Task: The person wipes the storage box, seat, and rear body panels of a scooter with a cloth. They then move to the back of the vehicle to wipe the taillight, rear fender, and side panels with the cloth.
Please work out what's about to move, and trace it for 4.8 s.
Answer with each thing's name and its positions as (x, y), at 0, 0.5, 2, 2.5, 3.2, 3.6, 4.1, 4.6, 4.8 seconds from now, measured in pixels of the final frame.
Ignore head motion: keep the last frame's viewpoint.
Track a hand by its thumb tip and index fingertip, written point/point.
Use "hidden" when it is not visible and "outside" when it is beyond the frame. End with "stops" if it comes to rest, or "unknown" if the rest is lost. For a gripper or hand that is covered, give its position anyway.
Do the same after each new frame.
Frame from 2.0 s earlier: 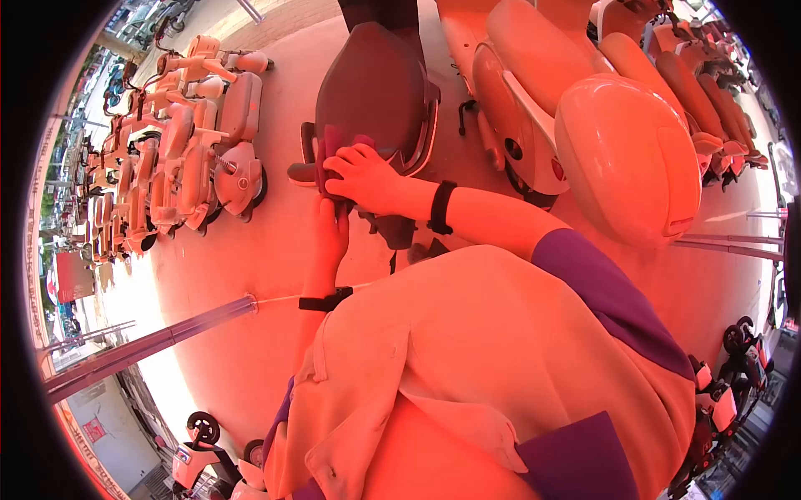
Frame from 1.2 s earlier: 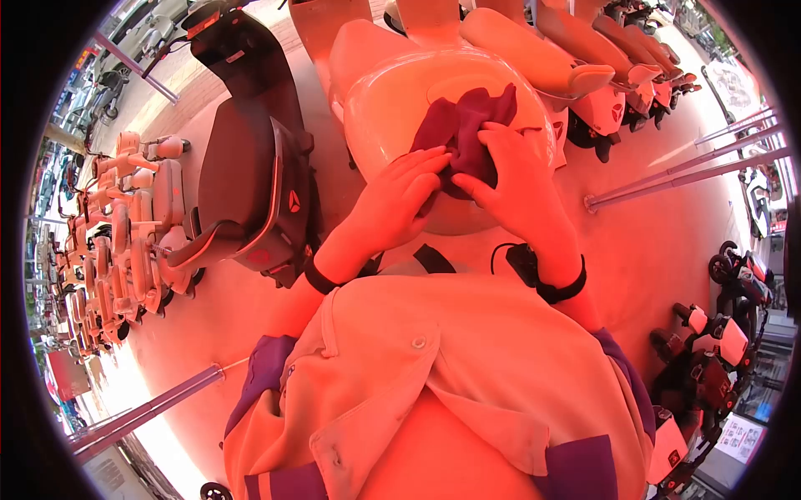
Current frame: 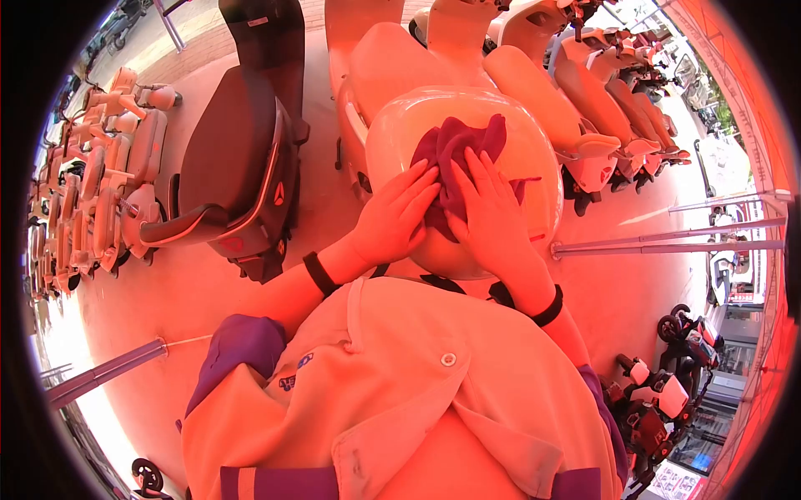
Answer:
purple cleaning cloth: (458, 162) (435, 127) (386, 114) (494, 116) (412, 127) (385, 121) (387, 125) (414, 182) (444, 216)
left hand: (416, 214)/(438, 183) (403, 171)/(413, 132) (364, 151)/(373, 120) (482, 113)/(484, 105) (389, 159)/(393, 114) (367, 141)/(374, 115) (385, 144)/(391, 113) (406, 222)/(412, 178) (429, 257)/(442, 219)
right hand: (451, 212)/(453, 162) (421, 164)/(429, 116) (366, 151)/(369, 122) (470, 121)/(497, 116) (390, 175)/(396, 131) (368, 159)/(366, 126) (378, 154)/(377, 126) (399, 237)/(397, 218) (434, 273)/(432, 260)

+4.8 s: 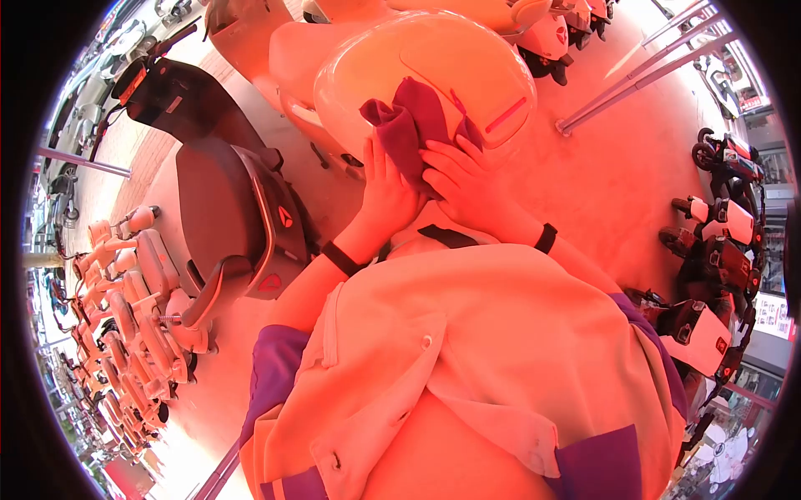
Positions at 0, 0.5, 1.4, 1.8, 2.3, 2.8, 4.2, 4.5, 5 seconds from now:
purple cleaning cloth: (416, 131) (490, 145) (518, 160) (534, 146) (466, 161) (375, 138) (354, 132) (384, 158) (359, 125)
left hand: (428, 177)/(415, 135) (476, 185)/(470, 152) (501, 185)/(509, 155) (524, 157)/(532, 129) (439, 188)/(445, 161) (383, 171)/(340, 145) (338, 126)/(316, 117) (371, 161)/(346, 156) (332, 127)/(322, 119)
right hand: (439, 186)/(428, 175) (484, 194)/(490, 183) (518, 187)/(517, 170) (533, 158)/(534, 147) (460, 190)/(464, 177) (380, 174)/(358, 142) (352, 156)/(332, 131) (404, 194)/(376, 170) (351, 155)/(326, 129)

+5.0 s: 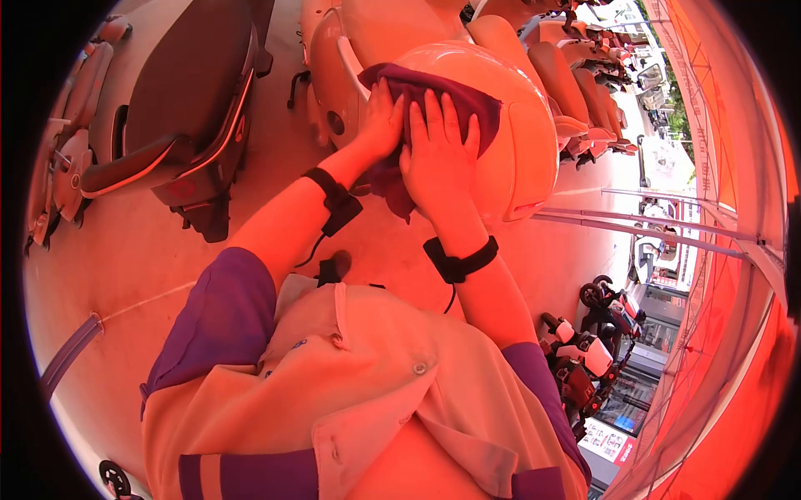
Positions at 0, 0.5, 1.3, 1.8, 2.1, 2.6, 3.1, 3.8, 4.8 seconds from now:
purple cleaning cloth: (429, 122) (414, 159) (517, 219) (535, 210) (556, 187) (563, 159) (554, 139) (559, 153) (555, 121)
left hand: (398, 99)/(389, 81) (410, 161)/(402, 137) (498, 240)/(515, 214) (517, 233)/(543, 212) (545, 211)/(565, 189) (559, 184)/(570, 153) (551, 171)/(559, 149) (549, 184)/(561, 170) (554, 139)/(559, 121)
right hand: (410, 144)/(416, 105) (416, 194)/(409, 162) (517, 240)/(526, 224) (516, 227)/(543, 208) (546, 199)/(560, 174) (555, 167)/(562, 139) (552, 169)/(557, 140) (559, 168)/(561, 144) (554, 131)/(552, 108)

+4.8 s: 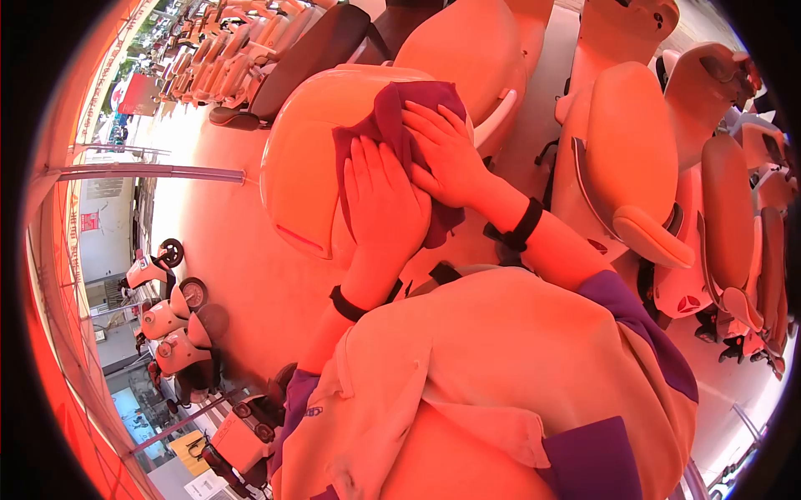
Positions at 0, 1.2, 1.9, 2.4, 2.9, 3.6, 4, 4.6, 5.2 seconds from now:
purple cleaning cloth: (398, 147) (424, 130) (452, 118) (484, 106) (480, 143) (486, 139) (471, 161) (479, 130) (384, 149)
left hand: (411, 183)/(382, 145) (438, 149)/(419, 112) (463, 161)/(459, 119) (495, 150)/(491, 124) (482, 182)/(475, 177) (482, 168)/(478, 163) (478, 212)/(472, 215) (438, 201)/(438, 183) (351, 217)/(345, 205)
right hand: (408, 166)/(398, 126) (433, 121)/(425, 90) (464, 130)/(461, 100) (483, 113)/(476, 94) (479, 141)/(473, 122) (478, 134)/(488, 113) (459, 173)/(453, 152) (460, 137)/(458, 109) (354, 128)/(350, 95)

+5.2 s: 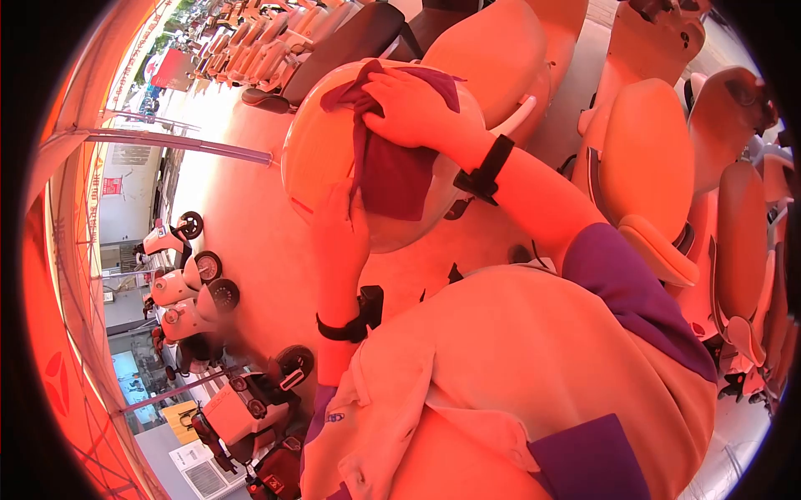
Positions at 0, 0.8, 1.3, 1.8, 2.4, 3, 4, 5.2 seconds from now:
purple cleaning cloth: (393, 135) (410, 121) (441, 160) (346, 216) (343, 242) (389, 225) (425, 227) (367, 251)
left hand: (355, 192)/(351, 181) (389, 153)/(388, 144) (409, 203)/(413, 192) (330, 258)/(331, 250) (327, 265)/(321, 257) (358, 260)/(358, 251) (387, 256)/(390, 250) (350, 280)/(351, 271)
right hand: (369, 115)/(369, 85) (397, 107)/(389, 76) (446, 127)/(457, 102) (339, 249)/(322, 230) (360, 253)/(340, 245) (397, 249)/(381, 229) (449, 198)/(443, 186) (387, 256)/(365, 249)

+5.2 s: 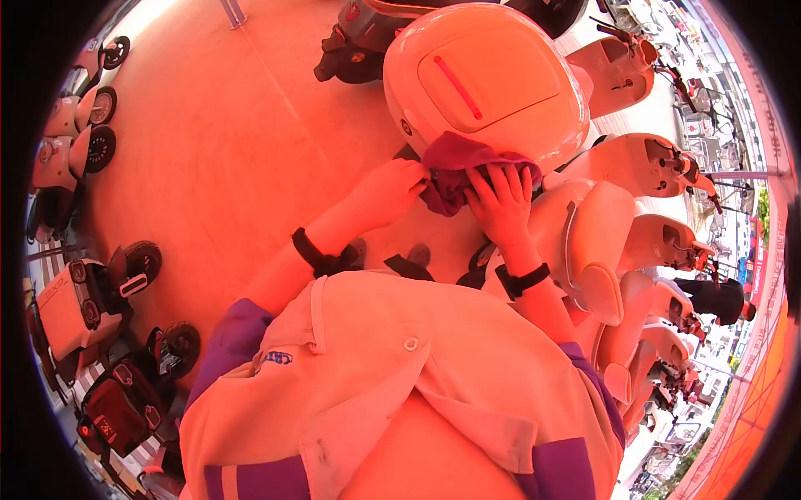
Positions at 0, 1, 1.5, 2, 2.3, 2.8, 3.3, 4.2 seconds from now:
purple cleaning cloth: (469, 171) (476, 122) (423, 70) (412, 83) (416, 73) (494, 165) (548, 168) (534, 162)
left hand: (421, 187)/(425, 179) (445, 141)/(442, 104) (389, 57)/(378, 34) (396, 102)/(391, 48) (393, 67)/(383, 33) (468, 185)/(506, 177) (538, 176)/(572, 157) (482, 155)/(500, 139)
right hand: (471, 188)/(468, 168) (477, 156)/(470, 118) (404, 90)/(395, 53) (409, 124)/(405, 96) (402, 103)/(402, 78) (503, 201)/(512, 191) (514, 206)/(549, 189) (546, 176)/(563, 176)

